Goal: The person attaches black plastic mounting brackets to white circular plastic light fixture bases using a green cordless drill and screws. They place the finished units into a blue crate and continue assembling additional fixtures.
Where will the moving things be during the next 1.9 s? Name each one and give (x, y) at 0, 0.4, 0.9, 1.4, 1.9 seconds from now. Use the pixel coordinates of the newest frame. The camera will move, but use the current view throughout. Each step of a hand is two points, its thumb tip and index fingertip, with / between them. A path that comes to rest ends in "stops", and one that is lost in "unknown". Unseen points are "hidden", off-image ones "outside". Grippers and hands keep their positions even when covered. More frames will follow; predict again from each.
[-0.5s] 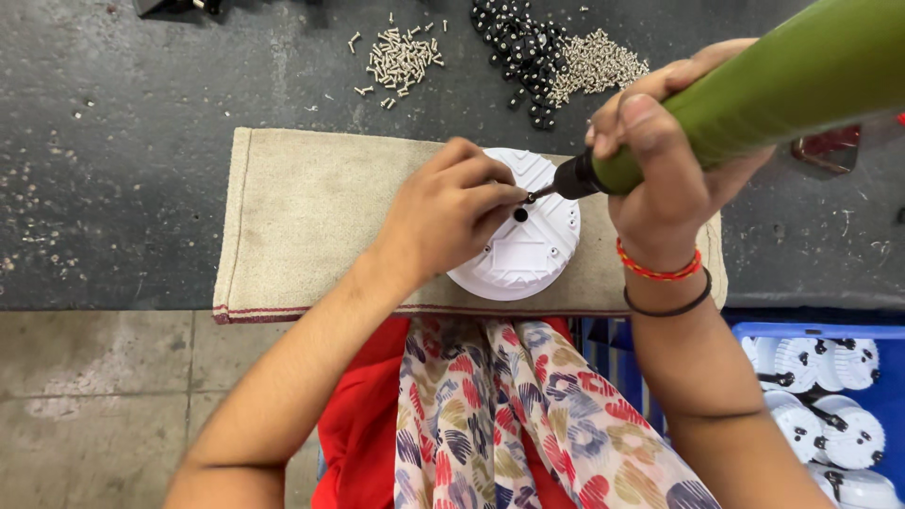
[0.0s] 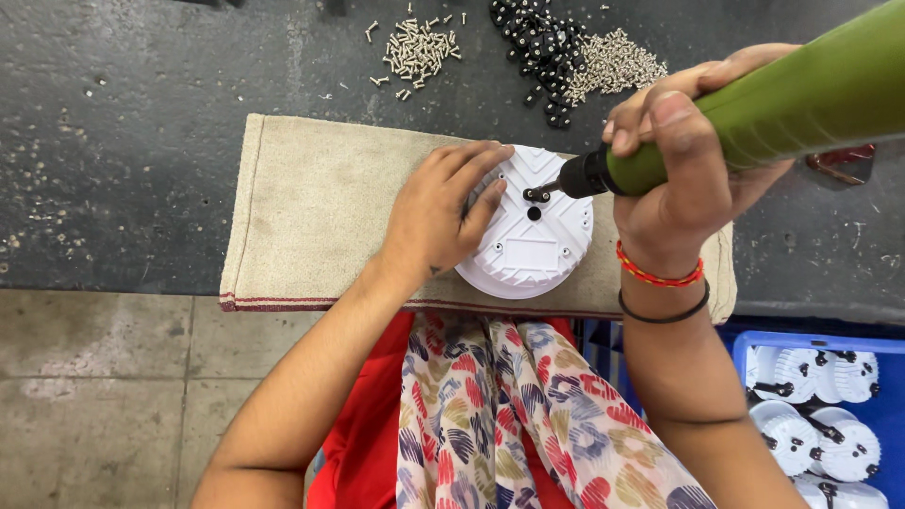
green electric screwdriver: (756, 107) (750, 96) (810, 92) (829, 124) outside
white round plastic fixture base: (526, 223) (527, 223) (500, 201) (503, 212) (503, 212)
left hand: (497, 186)/(504, 150) (496, 186)/(506, 149) (518, 162)/(498, 95) (493, 160)/(494, 86) (347, 4)/outside
right hand: (675, 98)/(720, 85) (640, 108)/(687, 82) (854, 64)/(866, 27) (877, 140)/(870, 68) (796, 205)/(755, 164)

